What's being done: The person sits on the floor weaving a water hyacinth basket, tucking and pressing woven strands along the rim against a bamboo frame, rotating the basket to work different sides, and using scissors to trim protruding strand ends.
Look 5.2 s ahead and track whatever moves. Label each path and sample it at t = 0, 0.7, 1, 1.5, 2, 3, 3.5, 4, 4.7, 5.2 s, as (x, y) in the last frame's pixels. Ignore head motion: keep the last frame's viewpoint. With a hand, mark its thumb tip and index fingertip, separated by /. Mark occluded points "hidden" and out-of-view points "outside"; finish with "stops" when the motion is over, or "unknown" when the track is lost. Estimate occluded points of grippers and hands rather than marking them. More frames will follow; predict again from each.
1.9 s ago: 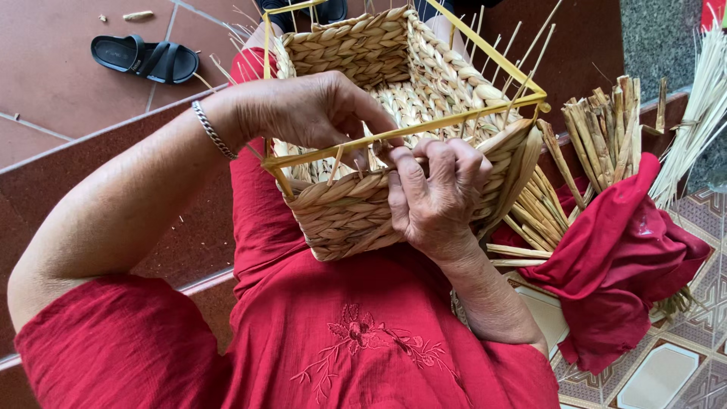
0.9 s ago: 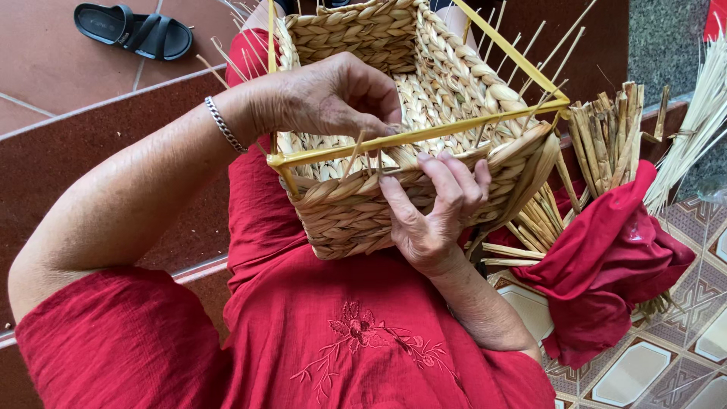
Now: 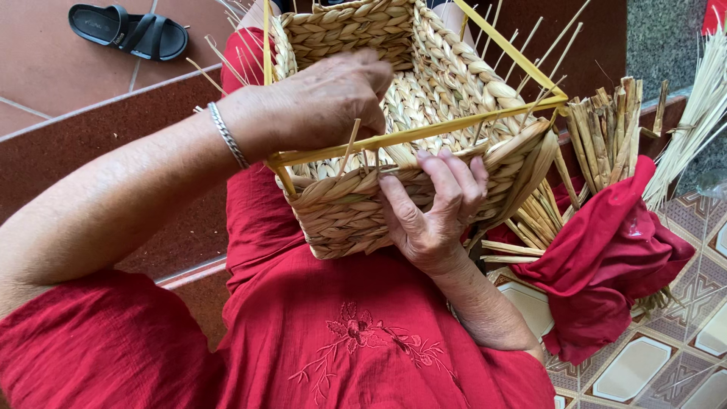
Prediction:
woven water hyacinth basket with yellow frame: (398, 125) (426, 103) (424, 100) (424, 102) (449, 69) (537, 68) (512, 76) (524, 77) (515, 83) (490, 89)
left hand: (370, 135)/(379, 135) (407, 128)/(420, 120) (403, 138)/(410, 126) (408, 131)/(411, 126) (433, 105)/(430, 104) (492, 171)/(521, 132) (473, 178)/(499, 153) (507, 114)/(520, 91) (501, 78)/(513, 73) (466, 115)/(473, 116)
right hand: (391, 187)/(386, 176) (422, 165)/(412, 150) (418, 160)/(412, 149) (408, 163)/(427, 153) (439, 127)/(449, 124) (525, 155)/(542, 147) (500, 129)/(503, 108) (512, 128)/(532, 108) (497, 130)/(506, 109) (483, 145)/(485, 131)

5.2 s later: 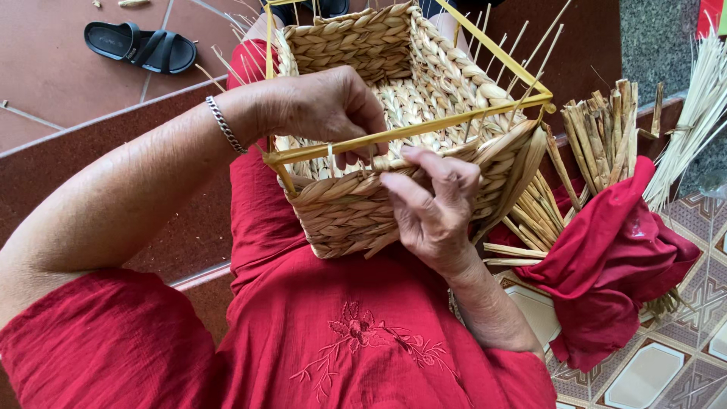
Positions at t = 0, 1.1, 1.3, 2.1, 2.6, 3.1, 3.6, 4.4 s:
woven water hyacinth basket with yellow frame: (393, 127) (391, 134) (393, 133) (404, 149) (409, 140) (442, 159) (529, 210) (456, 125)
left hand: (373, 154)/(385, 153) (373, 178)/(376, 171) (367, 186)/(369, 181) (329, 104)/(339, 78) (370, 219)/(391, 193) (408, 239)/(435, 200) (486, 307)/(503, 260) (415, 238)/(434, 216)
right hand: (390, 186)/(384, 174) (385, 200)/(374, 194) (396, 200)/(385, 198) (393, 210)/(401, 213) (400, 219)/(406, 218) (413, 247)/(424, 247) (526, 257)/(541, 242) (439, 192)/(446, 169)

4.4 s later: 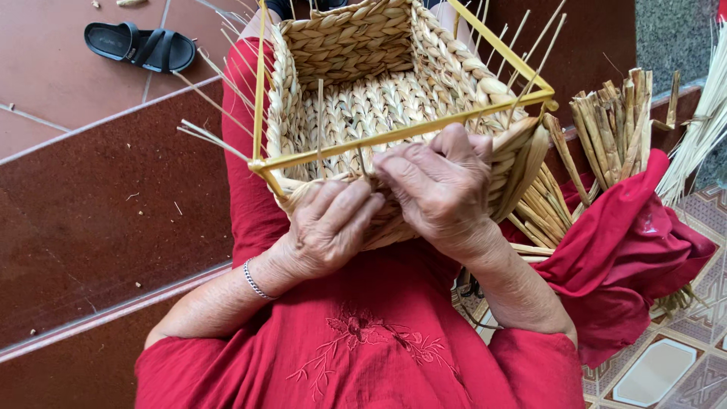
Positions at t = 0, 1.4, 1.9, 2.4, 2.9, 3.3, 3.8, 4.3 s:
woven water hyacinth basket with yellow frame: (389, 123) (471, 98) outside outside outside outside outside outside
left hand: (365, 209)/(374, 191) (399, 185)/(340, 121) (379, 108)/(334, 34) (351, 38)/(346, 21) outside outside outside outside
right hand: (377, 173)/(379, 155) (621, 134)/(595, 106) (582, 97)/(599, 62) (578, 74)/(559, 48) (651, 39)/(581, 28) (702, 6)/outside (651, 1)/outside outside

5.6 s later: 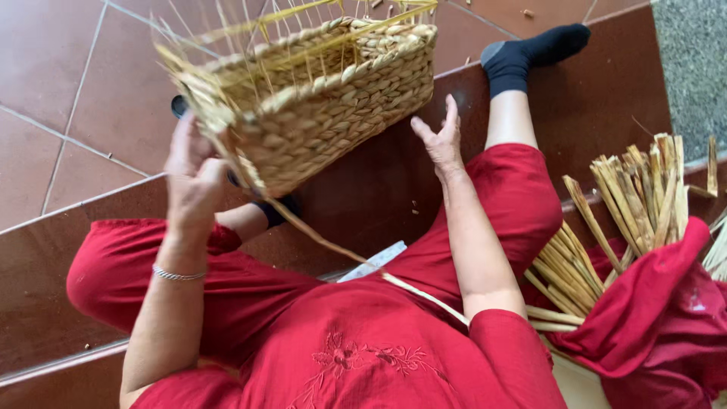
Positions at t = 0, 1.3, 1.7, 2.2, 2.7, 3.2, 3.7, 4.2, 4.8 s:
woven water hyacinth basket with yellow frame: (312, 97) (319, 13) (356, 72) (354, 69) (360, 62) (362, 60) (361, 59) (362, 50) (359, 17)
left hand: (224, 164)/(201, 108) (238, 121)/(215, 95) (234, 169)/(250, 158) (253, 95)/(262, 97) (242, 81)/(261, 95) (240, 126)/(238, 120) (219, 125)/(222, 127) (194, 93)/(203, 94) (232, 67)/(250, 68)
right hand: (408, 111)/(449, 82) (449, 65)/(466, 15) (498, 136)/(505, 104) (510, 67)/(486, 75) (515, 52)/(489, 69) (517, 50)/(486, 66) (519, 48)/(487, 66) (519, 42)/(489, 52) (542, 23)/(510, 37)

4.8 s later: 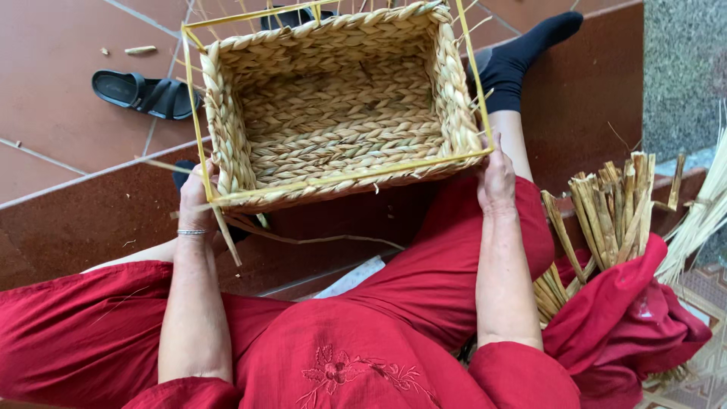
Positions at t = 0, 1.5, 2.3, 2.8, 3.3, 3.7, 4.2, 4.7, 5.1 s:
woven water hyacinth basket with yellow frame: (335, 108) (348, 122) (341, 111) (332, 180) (354, 198) (360, 201) (350, 188) (343, 182) (344, 172)
left hand: (207, 156)/(224, 149) (218, 167)/(218, 134) (183, 159)/(188, 136) (159, 255)/(100, 243) (404, 213)/(409, 201) (402, 203)/(403, 199) (389, 197)/(379, 201) (402, 185)/(400, 178) (414, 175)/(395, 181)
right hand: (502, 129)/(475, 125) (502, 152)/(498, 118) (508, 156)/(502, 129) (450, 235)/(473, 210) (466, 248)/(494, 232) (482, 199)/(482, 185) (457, 199)/(462, 199) (467, 187)/(463, 183) (473, 182)/(473, 177)

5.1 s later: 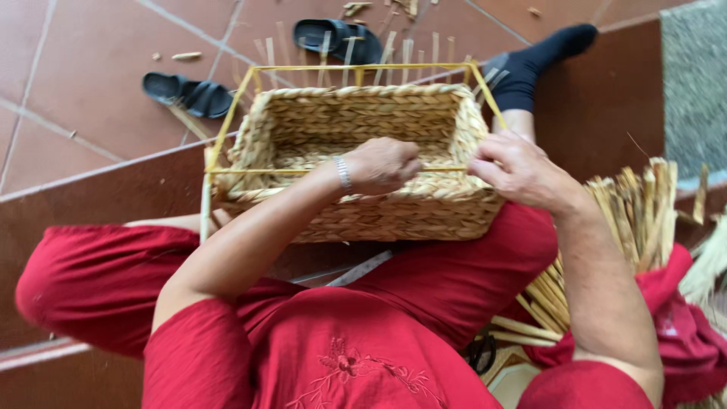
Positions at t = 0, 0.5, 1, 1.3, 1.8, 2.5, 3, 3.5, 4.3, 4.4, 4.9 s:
woven water hyacinth basket with yellow frame: (361, 159) (362, 162) (351, 158) (349, 155) (343, 148) (335, 141) (334, 137) (345, 135) (355, 139) (348, 122) (356, 49)
left hand: (421, 163)/(405, 170) (387, 136)/(361, 149) (332, 164)/(327, 176) (321, 160)/(325, 166) (323, 160)/(318, 158) (246, 71)/(248, 36) (232, 95)/(237, 104) (236, 84)/(242, 91) (236, 90)/(242, 98) (223, 83)/(230, 90) (137, 12)/(174, 54)
right hand: (473, 170)/(474, 167) (478, 170)/(478, 166) (462, 146)/(461, 132) (366, 158)/(362, 149) (346, 160)/(355, 156) (345, 149)/(352, 148) (332, 146)/(317, 141) (333, 147)/(317, 136) (503, 107)/(498, 125) (499, 109)/(497, 129) (531, 107)/(530, 119)

